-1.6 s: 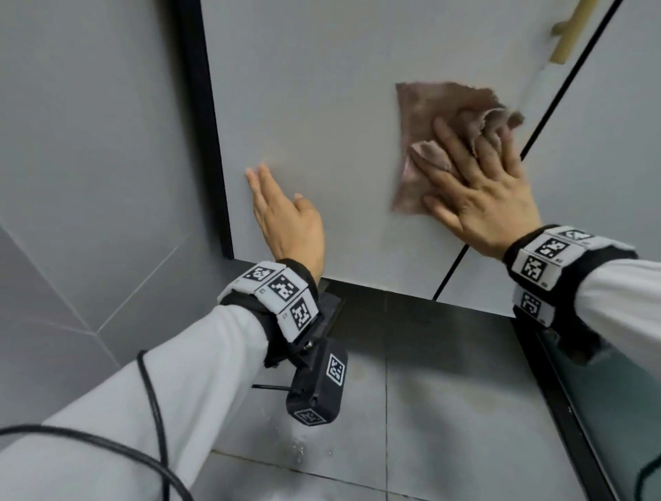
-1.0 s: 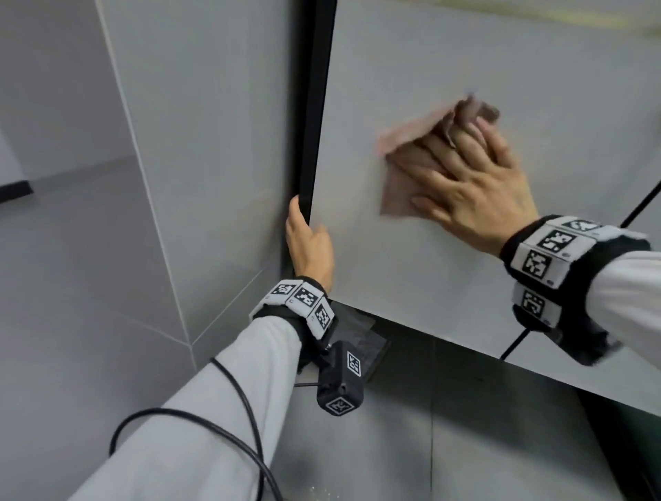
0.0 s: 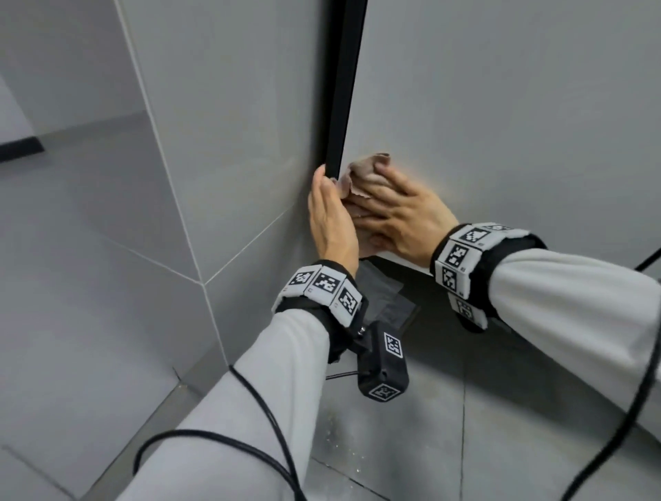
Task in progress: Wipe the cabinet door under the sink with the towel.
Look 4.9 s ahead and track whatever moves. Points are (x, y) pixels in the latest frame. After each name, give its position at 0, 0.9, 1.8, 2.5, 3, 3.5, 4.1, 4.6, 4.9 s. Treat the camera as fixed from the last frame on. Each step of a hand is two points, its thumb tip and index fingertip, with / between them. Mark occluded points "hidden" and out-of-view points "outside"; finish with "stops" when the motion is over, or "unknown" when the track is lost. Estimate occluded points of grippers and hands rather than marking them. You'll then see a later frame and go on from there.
pinkish-brown towel: (364, 191) (446, 267) (353, 199) (589, 317) outside outside (563, 308) (575, 314) outside
left hand: (323, 179)/(319, 166) (353, 201)/(321, 194) (346, 206)/(325, 196) (533, 274)/(487, 243) outside (616, 308)/(641, 287) (553, 265)/(573, 257) (561, 265)/(575, 254) (570, 268)/(588, 259)
right hand: (365, 234)/(337, 202) (483, 283)/(458, 269) (364, 240)/(339, 212) (642, 319)/(613, 300) outside outside (564, 316)/(580, 306) (580, 307)/(600, 302) outside

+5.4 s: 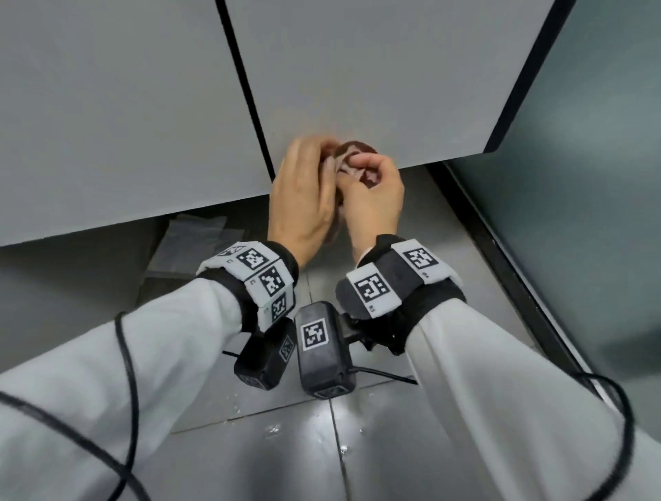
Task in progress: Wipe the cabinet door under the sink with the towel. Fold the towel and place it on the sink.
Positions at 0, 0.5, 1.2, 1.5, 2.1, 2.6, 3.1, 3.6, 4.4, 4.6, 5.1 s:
pinkish-brown towel: (351, 165) (376, 185) hidden hidden hidden hidden hidden hidden hidden hidden outside
left hand: (328, 160)/(332, 149) (349, 150)/(355, 143) unknown
right hand: (337, 176)/(353, 163) (364, 209)/(385, 182) unknown

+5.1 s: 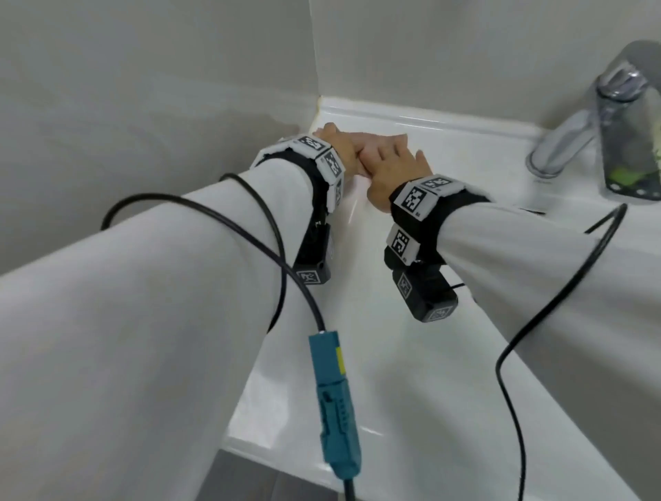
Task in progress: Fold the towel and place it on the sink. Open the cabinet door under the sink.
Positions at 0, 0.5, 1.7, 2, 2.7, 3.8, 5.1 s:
pinkish-brown towel: (370, 147) (377, 130) (389, 179) stops
cabinet door with gold handle: (386, 423) (386, 423) (386, 423) (386, 423) (386, 423) outside outside
left hand: (352, 156)/(351, 145) (357, 147)/(367, 137) (444, 476)/(417, 369) outside/(404, 454) outside/(435, 480) outside outside
right hand: (378, 178)/(367, 147) (380, 163)/(370, 136) (538, 476)/(527, 387) outside/(498, 487) outside outside outside

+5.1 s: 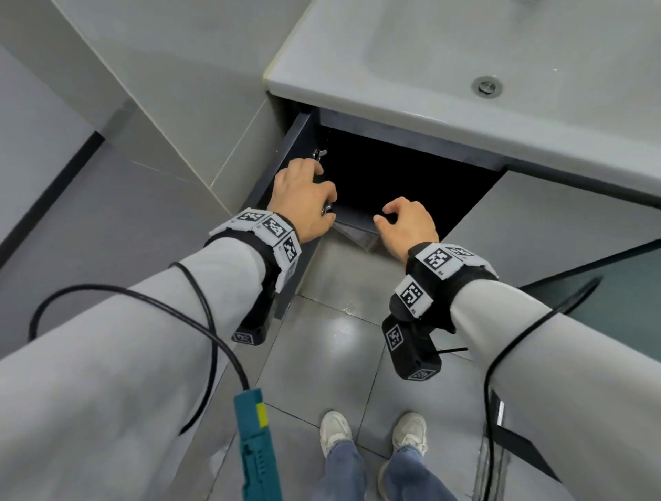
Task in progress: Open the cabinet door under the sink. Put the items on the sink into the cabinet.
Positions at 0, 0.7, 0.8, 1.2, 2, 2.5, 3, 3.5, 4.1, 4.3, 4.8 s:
cabinet door with gold handle: (279, 196) (325, 191) stops
plain grey cabinet door: (547, 227) (547, 227) (586, 233) (594, 266) (593, 316) stops
left hand: (335, 214)/(332, 196) (492, 190)/(499, 163) (494, 184)/(502, 168) (512, 248)/(518, 249) (534, 288)/(537, 260) (530, 240)/(535, 203) (625, 1)/outside outside outside outside outside
right hand: (377, 212)/(386, 206) (513, 197)/(524, 169) (521, 185)/(526, 170) (560, 222)/(545, 238) outside/(655, 321) outside outside outside outside outside outside

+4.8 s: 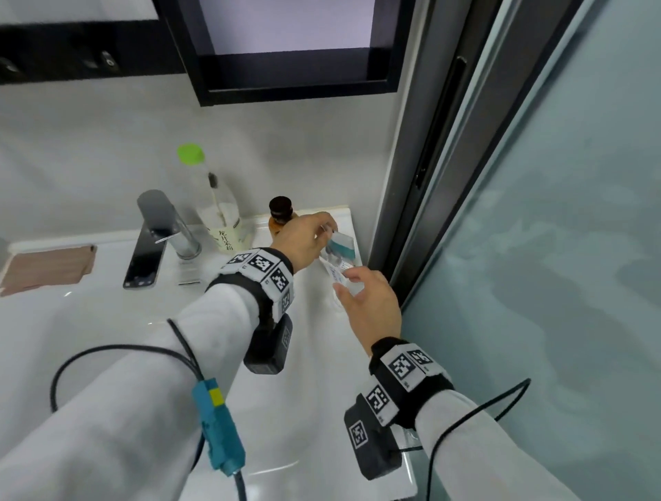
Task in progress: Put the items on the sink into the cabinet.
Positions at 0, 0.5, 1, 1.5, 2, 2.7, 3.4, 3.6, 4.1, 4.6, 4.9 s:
teal and silver tube: (342, 248) (290, 289) outside outside outside (186, 438) (181, 446) stops
white Sensodyne toothpaste tube: (341, 273) (326, 315) outside outside outside (207, 436) (197, 439) stops
left hand: (327, 230)/(333, 229) (271, 275)/(274, 279) outside outside outside (164, 446)/(170, 435) (163, 455)/(159, 434) (159, 466)/(151, 445) outside outside outside
right hand: (338, 281)/(343, 273) (332, 306)/(334, 306) outside outside outside (208, 433)/(214, 429) (197, 442)/(202, 427) (199, 445)/(207, 425) outside outside outside/(152, 491)

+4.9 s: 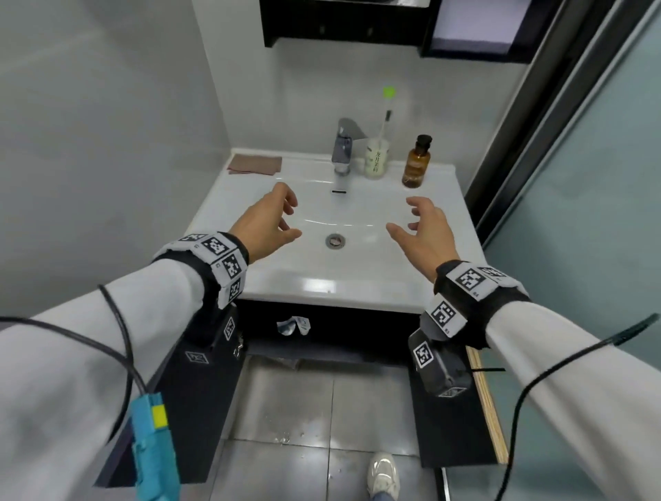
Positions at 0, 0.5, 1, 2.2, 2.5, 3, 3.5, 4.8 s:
amber bottle with black cap: (416, 163) (416, 163) (415, 163) (381, 267) (365, 337) (358, 347) (346, 336) (314, 358)
left hand: (301, 229)/(293, 205) (401, 161)/(390, 133) (409, 158)/(399, 153) (352, 260)/(345, 267) (334, 330)/(329, 340) (322, 349)/(324, 354) (320, 343)/(324, 343) (314, 331)/(303, 339)
right hand: (389, 221)/(407, 196) (433, 163)/(451, 145) (407, 172)/(422, 151) (360, 277)/(386, 245) (346, 351)/(367, 316) (347, 360)/(360, 336) (339, 342)/(351, 325) (328, 323)/(323, 316)

